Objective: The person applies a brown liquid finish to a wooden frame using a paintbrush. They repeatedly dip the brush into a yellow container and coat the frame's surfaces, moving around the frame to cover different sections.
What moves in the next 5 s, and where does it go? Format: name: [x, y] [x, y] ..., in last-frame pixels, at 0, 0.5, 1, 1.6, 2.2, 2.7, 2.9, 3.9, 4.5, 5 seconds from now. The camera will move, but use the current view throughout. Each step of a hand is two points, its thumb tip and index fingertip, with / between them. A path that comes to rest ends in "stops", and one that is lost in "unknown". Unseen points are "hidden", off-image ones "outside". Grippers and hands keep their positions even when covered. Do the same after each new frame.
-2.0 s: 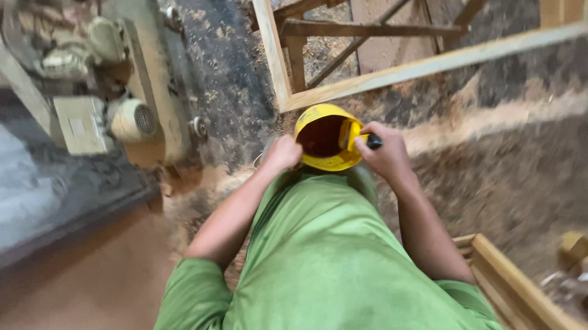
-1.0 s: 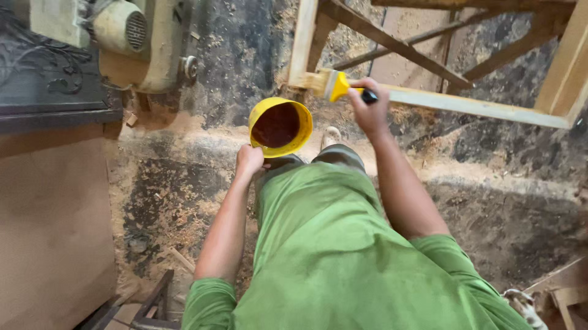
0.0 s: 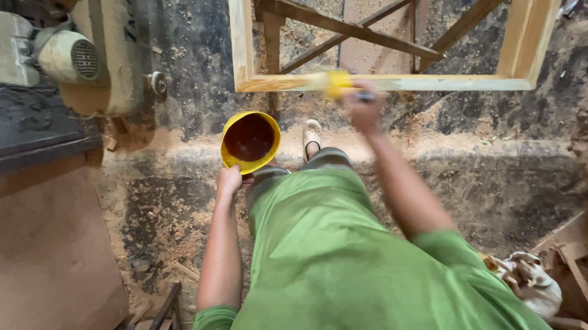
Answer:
yellow plastic container: [251, 142] [258, 141] [267, 144] [306, 139] [306, 140] [299, 143] [296, 144] [294, 145] [266, 149] [247, 139]
yellow paintbrush with black tip: [340, 85] [358, 90] [477, 94] [432, 89] [506, 89] [516, 96] [541, 90] [387, 92] [402, 92] [294, 85]
left hand: [238, 165]/[246, 168] [241, 163]/[249, 167] [253, 164]/[259, 167] [290, 158]/[292, 159] [291, 159]/[294, 163] [284, 164]/[288, 167] [282, 166]/[285, 169] [278, 168]/[284, 170] [251, 172]/[258, 174] [235, 165]/[239, 173]
right hand: [349, 88]/[343, 89] [352, 98]/[352, 95] [497, 95]/[491, 97] [434, 99]/[432, 99] [506, 83]/[500, 97] [527, 97]/[522, 98] [535, 94]/[529, 100] [384, 101]/[384, 98] [414, 97]/[410, 98] [299, 87]/[302, 89]

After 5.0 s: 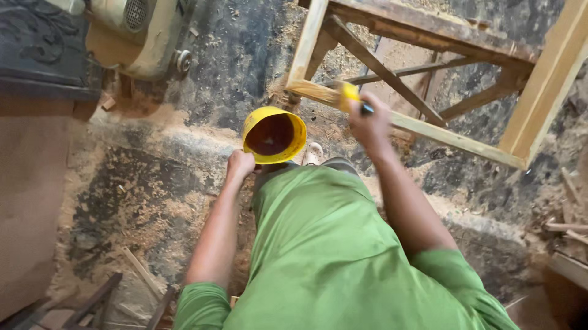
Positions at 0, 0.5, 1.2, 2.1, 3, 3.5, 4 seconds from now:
yellow plastic container: [275, 135] [265, 132] [283, 134] [306, 143] stops
yellow paintbrush with black tip: [349, 96] [326, 38] [304, 113] [368, 49] [347, 50] [409, 82] [326, 62]
left hand: [256, 156]/[255, 166] [241, 150]/[237, 154] [268, 153]/[269, 162] [301, 168]/[307, 170] [301, 170]/[306, 171] [303, 168]/[307, 167] [307, 168]/[307, 166]
right hand: [354, 100]/[355, 102] [332, 41]/[334, 43] [303, 118]/[306, 112] [381, 31]/[386, 35] [351, 43]/[356, 48] [404, 72]/[406, 71] [336, 45]/[342, 45]

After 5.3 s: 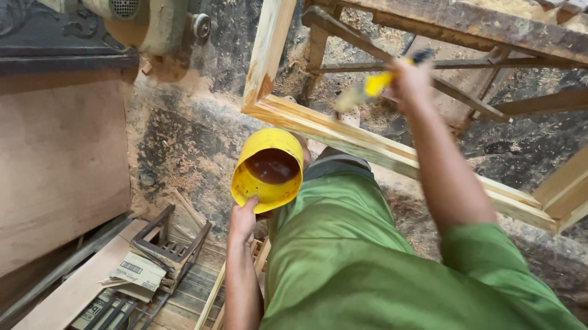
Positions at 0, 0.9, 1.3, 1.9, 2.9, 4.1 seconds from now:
yellow plastic container: [268, 171] [268, 172] [269, 174] [267, 175] [282, 173] [282, 166]
yellow paintbrush with black tip: [377, 84] [330, 77] [322, 101] [377, 99] [354, 119] [362, 179]
left hand: [255, 195]/[260, 189] [258, 198]/[262, 193] [257, 200]/[259, 191] [254, 202]/[257, 193] [265, 196]/[272, 196] [257, 181]/[260, 182]
right hand: [392, 65]/[401, 65] [342, 62]/[347, 60] [330, 80]/[341, 82] [393, 81]/[413, 74] [364, 103]/[373, 106] [365, 182]/[371, 184]

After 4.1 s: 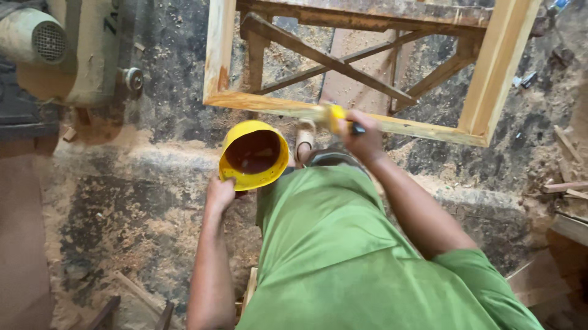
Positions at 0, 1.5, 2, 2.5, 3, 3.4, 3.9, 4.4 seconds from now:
yellow plastic container: [254, 156] [299, 153] [301, 145] [330, 123] [372, 79] [382, 62] [370, 50] [374, 50]
yellow paintbrush with black tip: [336, 118] [354, 84] [446, 100] [469, 97] [429, 97] [441, 98] [457, 93] [444, 96]
left hand: [232, 177]/[235, 180] [296, 180]/[294, 178] [300, 172]/[299, 175] [324, 143]/[320, 140] [358, 90]/[357, 102] [360, 64]/[356, 77] [346, 49]/[344, 63] [350, 45]/[345, 58]
right hand: [340, 120]/[345, 121] [360, 65]/[362, 66] [438, 79]/[436, 77] [461, 78]/[463, 82] [435, 81]/[439, 84] [437, 93]/[440, 95] [454, 84]/[456, 88] [449, 86]/[453, 85]

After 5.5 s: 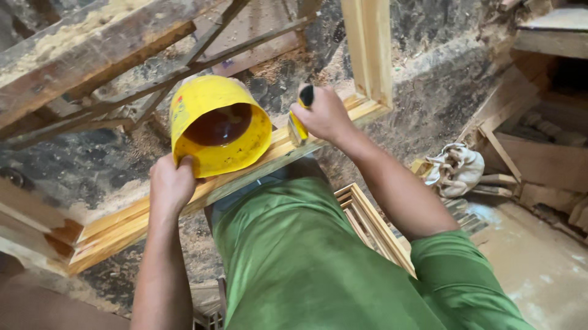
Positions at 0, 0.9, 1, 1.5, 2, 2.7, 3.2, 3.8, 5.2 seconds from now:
yellow plastic container: [221, 126] [221, 135] [218, 135] [212, 134] [213, 137] [207, 139] [194, 151] [190, 156] [137, 195]
yellow paintbrush with black tip: [300, 121] [358, 81] [347, 82] [320, 79] [302, 85] [374, 77] [300, 123] [292, 118] [244, 125]
left hand: [187, 155]/[196, 162] [188, 164]/[197, 171] [186, 165]/[196, 171] [181, 165]/[191, 173] [181, 169]/[188, 173] [179, 173]/[192, 178] [172, 188]/[187, 194] [169, 195]/[182, 200] [123, 239]/[134, 233]
right hand: [301, 104]/[309, 108] [350, 74]/[358, 84] [340, 77]/[347, 80] [313, 57]/[317, 56] [294, 69]/[302, 69] [366, 71]/[370, 78] [296, 104]/[303, 106] [291, 99]/[301, 103] [227, 109]/[233, 99]

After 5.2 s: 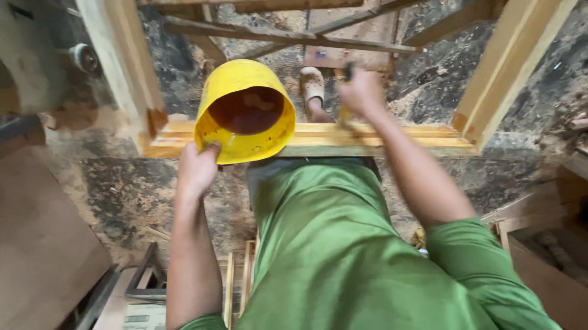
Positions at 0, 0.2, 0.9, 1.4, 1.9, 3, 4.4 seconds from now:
yellow plastic container: [245, 113] [224, 98] [237, 81] [254, 90] [259, 90] [235, 75] [147, 146]
yellow paintbrush with black tip: [346, 105] [286, 70] [280, 104] [280, 102] [297, 104] [344, 123] [408, 106]
left hand: [216, 142]/[222, 144] [190, 132]/[197, 137] [195, 109]/[204, 114] [212, 112]/[209, 112] [216, 113]/[214, 113] [194, 94]/[201, 104] [108, 180]/[125, 176]
right hand: [343, 84]/[350, 79] [279, 71]/[287, 76] [295, 114]/[303, 109] [276, 96]/[286, 97] [305, 100]/[310, 102] [364, 109]/[370, 114] [417, 87]/[425, 87]

